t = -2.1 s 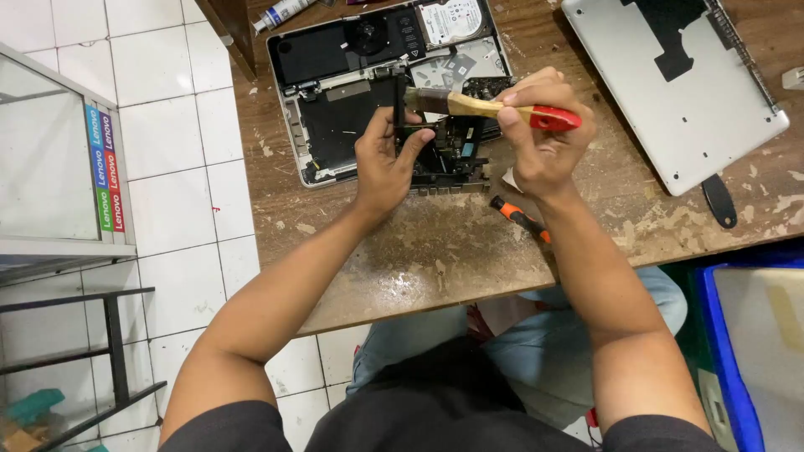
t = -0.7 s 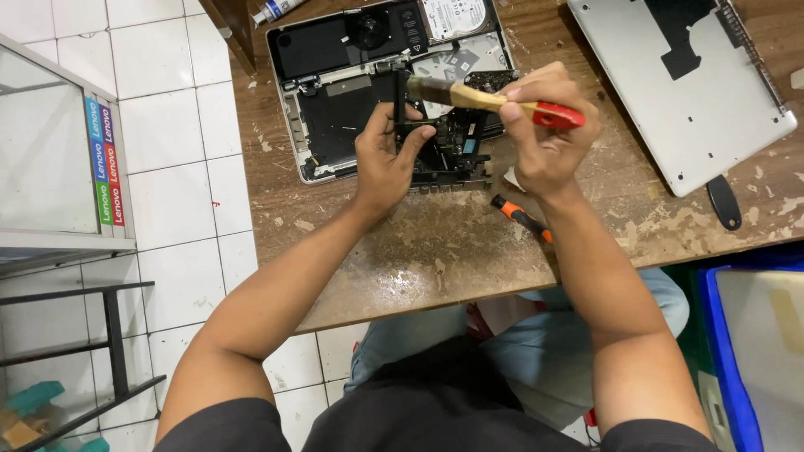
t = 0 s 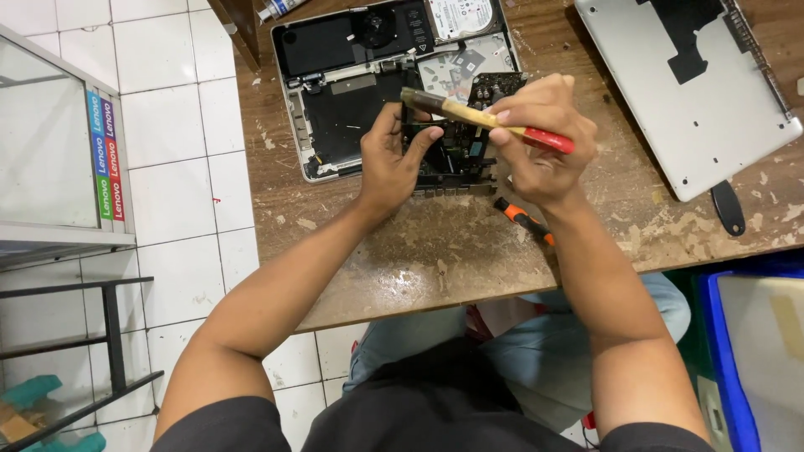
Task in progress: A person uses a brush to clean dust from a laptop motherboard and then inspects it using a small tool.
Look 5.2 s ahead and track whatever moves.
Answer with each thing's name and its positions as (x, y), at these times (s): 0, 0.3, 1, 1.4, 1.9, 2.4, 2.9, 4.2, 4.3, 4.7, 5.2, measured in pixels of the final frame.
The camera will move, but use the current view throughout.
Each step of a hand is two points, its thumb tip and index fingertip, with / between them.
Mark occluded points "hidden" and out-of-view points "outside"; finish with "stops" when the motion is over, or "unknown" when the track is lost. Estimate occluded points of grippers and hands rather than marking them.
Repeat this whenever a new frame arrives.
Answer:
wooden paintbrush with red handle tip: (485, 119) (477, 122) (496, 115) (489, 119) (493, 119) (486, 130) (484, 131) (534, 76) (530, 75) (534, 76) (547, 70)
left hand: (438, 129)/(429, 112) (438, 130)/(428, 110) (438, 129)/(425, 113) (438, 129)/(426, 111) (438, 130)/(426, 114) (436, 129)/(428, 114) (436, 127)/(426, 118) (441, 127)/(439, 112) (442, 126)/(438, 111) (445, 129)/(441, 113) (447, 132)/(445, 117)
right hand: (495, 130)/(502, 129) (487, 137)/(494, 131) (506, 118)/(514, 117) (499, 125)/(504, 122) (507, 124)/(514, 119) (495, 128)/(501, 130) (489, 127)/(497, 131) (550, 75)/(553, 69) (546, 73)/(546, 68) (552, 70)/(550, 67) (564, 72)/(570, 69)

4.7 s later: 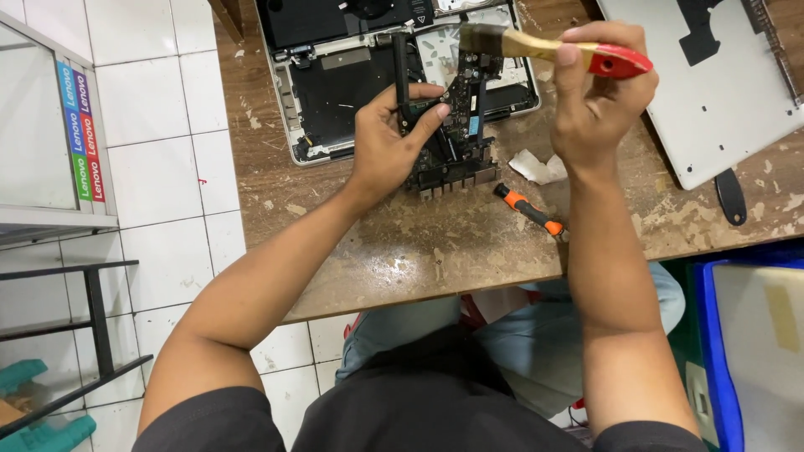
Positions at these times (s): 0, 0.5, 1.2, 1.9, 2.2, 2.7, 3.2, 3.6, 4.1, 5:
wooden paintbrush with red handle tip: (550, 50) (566, 44) (526, 122) (510, 149) (511, 156) (511, 156) (511, 156) (511, 156) hidden hidden
laptop motherboard: (452, 123) (456, 124) (434, 100) (438, 103) (441, 106) (451, 103) (453, 96) (458, 99) (490, 147) (469, 116)
left hand: (446, 110)/(443, 92) (449, 112)/(447, 96) (399, 72)/(398, 57) (401, 76)/(402, 69) (407, 81)/(408, 73) (408, 81)/(413, 68) (395, 82)/(410, 65) (397, 85)/(403, 125) (423, 126)/(436, 136) (413, 98)/(456, 65)
right hand: (567, 46)/(564, 42) (581, 48)/(587, 44) (507, 92)/(524, 102) (505, 111)/(515, 123) (504, 92)/(515, 96) (482, 119)/(485, 122) (482, 117)/(489, 117) (488, 118)/(492, 109) (528, 138)/(548, 151) (509, 98)/(489, 65)

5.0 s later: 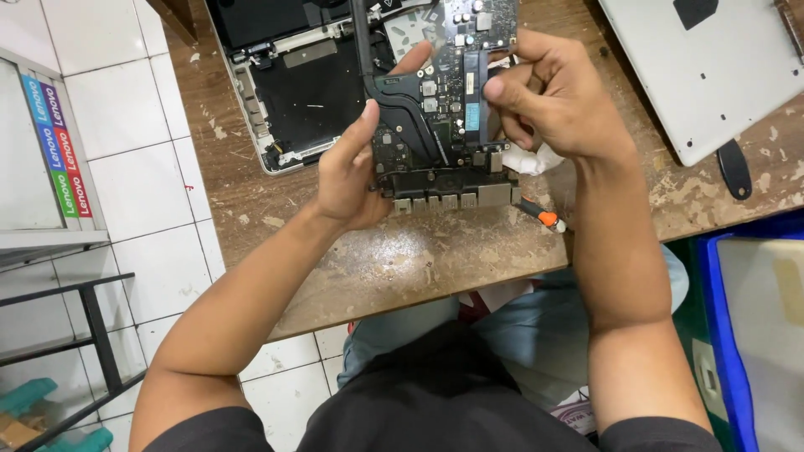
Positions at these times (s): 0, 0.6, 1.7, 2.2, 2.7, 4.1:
wooden paintbrush with red handle tip: hidden hidden (463, 133) (493, 98) (625, 53) (488, 74)
laptop motherboard: (442, 113) (422, 105) (316, 38) (338, 37) (351, 53) (352, 80)
left hand: (377, 99)/(424, 56) (308, 87)/(389, 27) (206, 60)/outside (217, 63)/(298, 31) (234, 79)/(325, 65) (257, 88)/(381, 67)
right hand: (484, 91)/(460, 54) (504, 155)/(490, 140) (472, 148)/(469, 126) (519, 100)/(517, 97) (663, 69)/(741, 15) (480, 119)/(532, 40)

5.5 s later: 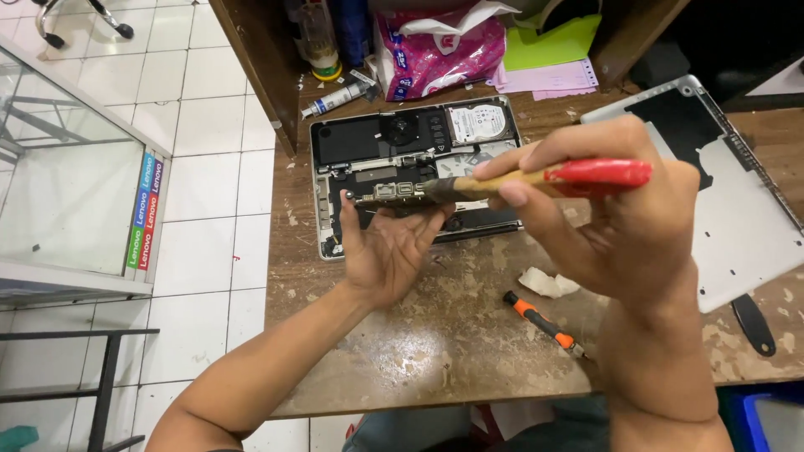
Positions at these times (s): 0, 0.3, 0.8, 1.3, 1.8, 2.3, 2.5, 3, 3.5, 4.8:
wooden paintbrush with red handle tip: (521, 182) (578, 154) (537, 202) (507, 206) (473, 218) (542, 184) (549, 197) (473, 228) (537, 176) (553, 186)
laptop motherboard: (415, 192) (416, 189) (412, 203) (395, 191) (392, 190) (404, 189) (400, 190) (401, 199) (423, 204) (441, 229)
left hand: (344, 200)/(425, 187) (341, 200)/(400, 208) (346, 208)/(435, 193) (325, 202)/(390, 201) (327, 195)/(405, 190) (328, 197)/(388, 189) (324, 197)/(387, 192) (333, 202)/(397, 193) (343, 205)/(399, 226) (373, 225)/(411, 279)
right hand: (509, 188)/(536, 164) (558, 140)/(596, 129) (521, 208)/(549, 184) (488, 212)/(510, 194) (460, 237)/(471, 212) (526, 186)/(546, 163) (524, 201)/(545, 178) (451, 249)/(468, 228) (528, 175)/(513, 168) (548, 137)/(510, 170)

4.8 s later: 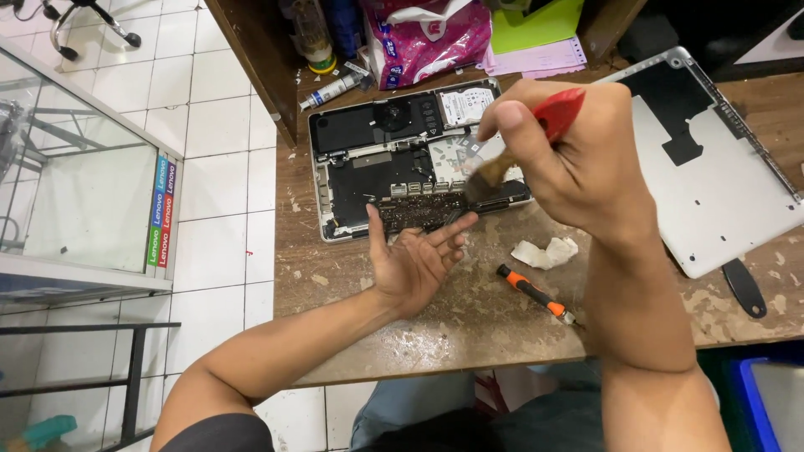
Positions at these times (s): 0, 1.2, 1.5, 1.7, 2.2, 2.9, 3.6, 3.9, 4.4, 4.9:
wooden paintbrush with red handle tip: (518, 151) (530, 183) (575, 162) (588, 160) (536, 156) (515, 163) (527, 156) (452, 171) (487, 144) (488, 154)
left hand: (369, 205)/(407, 255) (368, 201)/(444, 230) (370, 201)/(407, 254) (368, 201)/(406, 253) (369, 202)/(406, 252) (368, 202)/(408, 250) (369, 202)/(406, 251) (367, 201)/(452, 203) (369, 200)/(406, 252) (369, 200)/(428, 237)
right hand: (504, 104)/(482, 141) (507, 193)/(519, 192) (543, 167)/(573, 166) (547, 165)/(570, 164) (500, 158)/(532, 163) (482, 171)/(500, 172) (489, 173)/(505, 163) (429, 197)/(433, 169) (455, 142)/(471, 142) (463, 150)/(474, 160)

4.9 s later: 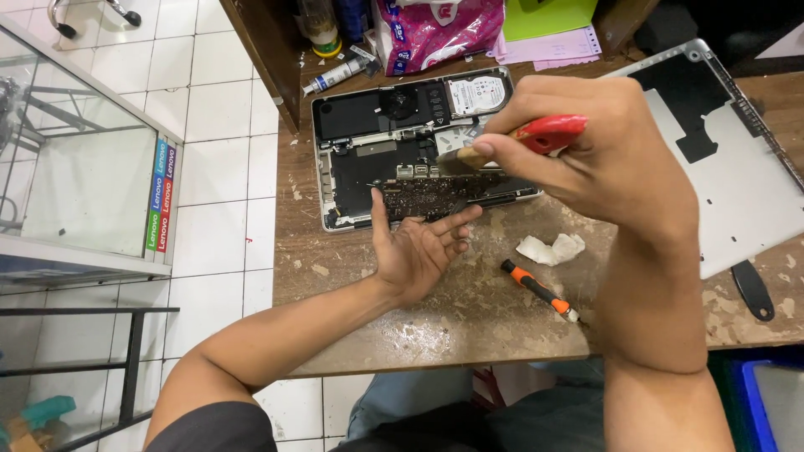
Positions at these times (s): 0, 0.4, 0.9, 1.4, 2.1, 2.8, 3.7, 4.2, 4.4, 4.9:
wooden paintbrush with red handle tip: (505, 146) (590, 134) (517, 155) (471, 168) (556, 155) (522, 170) (484, 144) (582, 141) (587, 175) (594, 238)
laptop motherboard: (437, 192) (438, 194) (435, 191) (428, 197) (436, 190) (435, 190) (433, 184) (454, 189) (433, 212) (418, 260)
left hand: (374, 191)/(434, 230) (374, 194)/(414, 246) (374, 192)/(415, 242) (372, 193)/(457, 191) (373, 192)/(414, 241) (373, 191)/(440, 229) (371, 187)/(407, 237) (414, 247)/(493, 302) (412, 260)/(466, 279) (411, 273)/(422, 217)
right hand: (478, 141)/(489, 152) (561, 117)/(591, 139) (483, 149)/(505, 159) (437, 178)/(447, 173) (523, 167)/(543, 164) (495, 188)/(509, 181) (487, 166)/(510, 161) (537, 162)/(533, 136) (517, 175)/(511, 153) (510, 250)/(485, 216)

